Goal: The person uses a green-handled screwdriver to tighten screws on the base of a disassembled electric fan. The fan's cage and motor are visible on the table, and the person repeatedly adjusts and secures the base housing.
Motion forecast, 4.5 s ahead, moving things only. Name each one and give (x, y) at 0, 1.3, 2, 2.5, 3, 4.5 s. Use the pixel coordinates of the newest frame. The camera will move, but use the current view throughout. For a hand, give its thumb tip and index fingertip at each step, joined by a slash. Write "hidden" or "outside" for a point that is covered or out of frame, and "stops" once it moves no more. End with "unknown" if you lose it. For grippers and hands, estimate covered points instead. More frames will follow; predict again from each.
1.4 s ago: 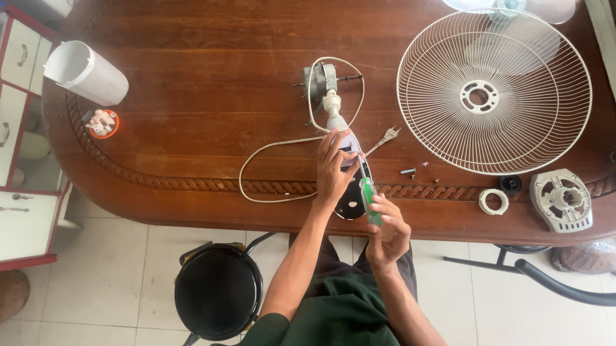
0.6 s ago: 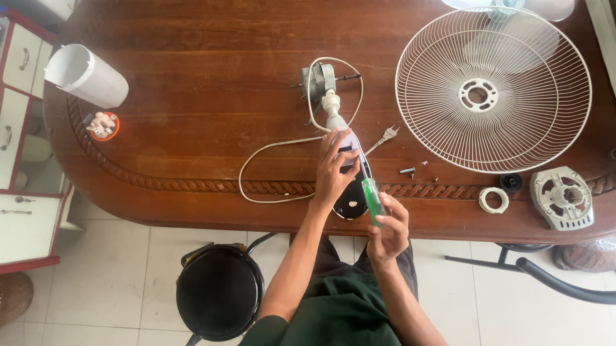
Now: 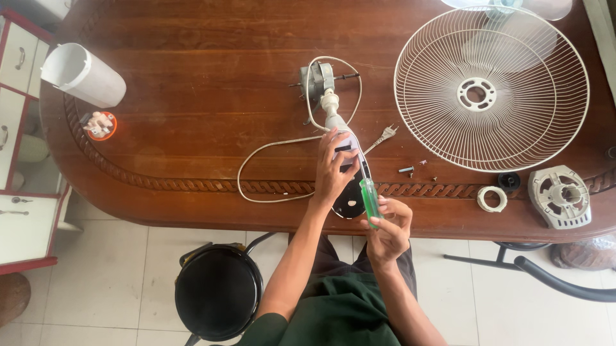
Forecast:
green-handled screwdriver: (368, 193) (371, 200) (373, 198) (434, 203) (424, 211) (395, 201)
right hand: (358, 221)/(372, 219) (367, 232)/(389, 229) (376, 229)/(393, 229) (478, 228)/(490, 218) (460, 232)/(464, 225) (357, 166)/(367, 153)

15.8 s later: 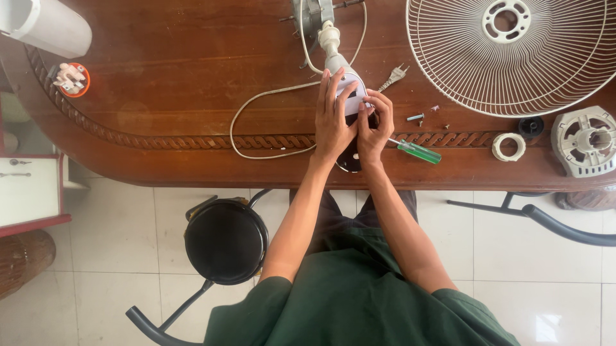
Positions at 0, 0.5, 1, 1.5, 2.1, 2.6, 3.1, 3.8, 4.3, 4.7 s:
green-handled screwdriver: (403, 145) (403, 145) (403, 145) (403, 145) (403, 145) (403, 145) (403, 145) (408, 145) (408, 148) (418, 151)
small screw: (366, 102) (366, 101) (370, 103) (402, 124) (429, 128) stops
left hand: (369, 106)/(352, 82) (370, 107)/(352, 82) (368, 106)/(354, 82) (376, 108)/(354, 84) (378, 110)/(354, 85) (377, 110)/(354, 86) (377, 111)/(353, 86) (369, 110)/(350, 77) (365, 108)/(329, 75) (365, 111)/(329, 75)
right hand: (362, 104)/(366, 99) (363, 105)/(368, 99) (366, 106)/(373, 101) (398, 125)/(405, 121) (427, 130)/(433, 126) (427, 132)/(431, 129) (428, 130)/(431, 129) (422, 148)/(441, 132) (413, 164)/(423, 151) (423, 169)/(433, 154)

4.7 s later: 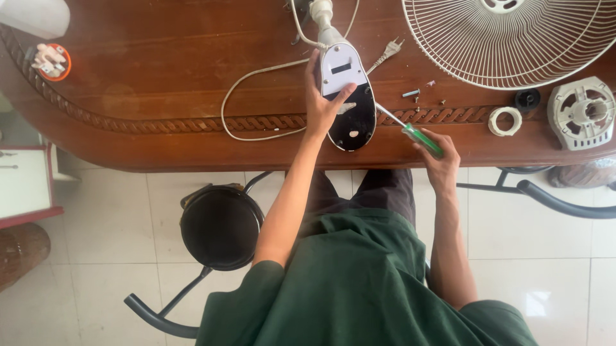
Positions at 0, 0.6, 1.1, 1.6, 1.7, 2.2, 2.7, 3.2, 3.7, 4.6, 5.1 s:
green-handled screwdriver: (410, 131) (423, 130) (375, 115) (371, 108) (371, 108) (363, 115) (369, 112) (377, 106) (366, 110) (363, 106) (363, 114)
fan base with motor and cord: (341, 68) (350, 66) stops
left hand: (353, 87)/(317, 51) (363, 84)/(324, 51) (366, 83)/(327, 51) (367, 83)/(327, 51) (367, 83)/(327, 50) (353, 79)/(327, 51) stops
right hand: (414, 147)/(424, 132) (430, 152)/(452, 138) (375, 134)/(393, 124) (370, 126)/(389, 115) (369, 126)/(390, 113) (350, 137)/(374, 121) (359, 133)/(380, 115) (381, 123)/(407, 117) (366, 145)/(383, 127) (385, 139)/(381, 134) (407, 148)/(382, 157)

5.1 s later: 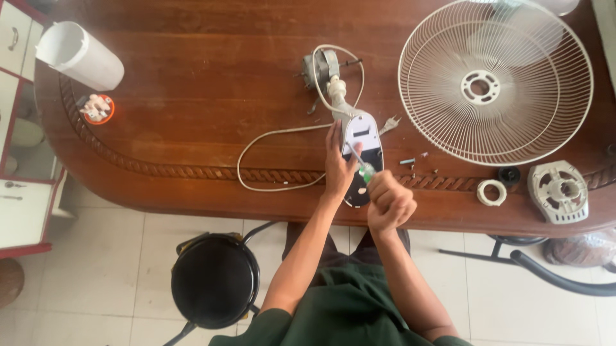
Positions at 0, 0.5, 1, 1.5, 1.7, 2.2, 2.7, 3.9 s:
green-handled screwdriver: (367, 172) (357, 170) (366, 171) (353, 172) (353, 174) (359, 176) (358, 173) (356, 171)
right hand: (405, 200)/(383, 209) (346, 203)/(357, 203) (377, 210)/(377, 191) (350, 193)/(351, 202) (334, 201)/(344, 207) (352, 208)/(370, 187) (343, 209)/(355, 185) (356, 197)/(352, 194)

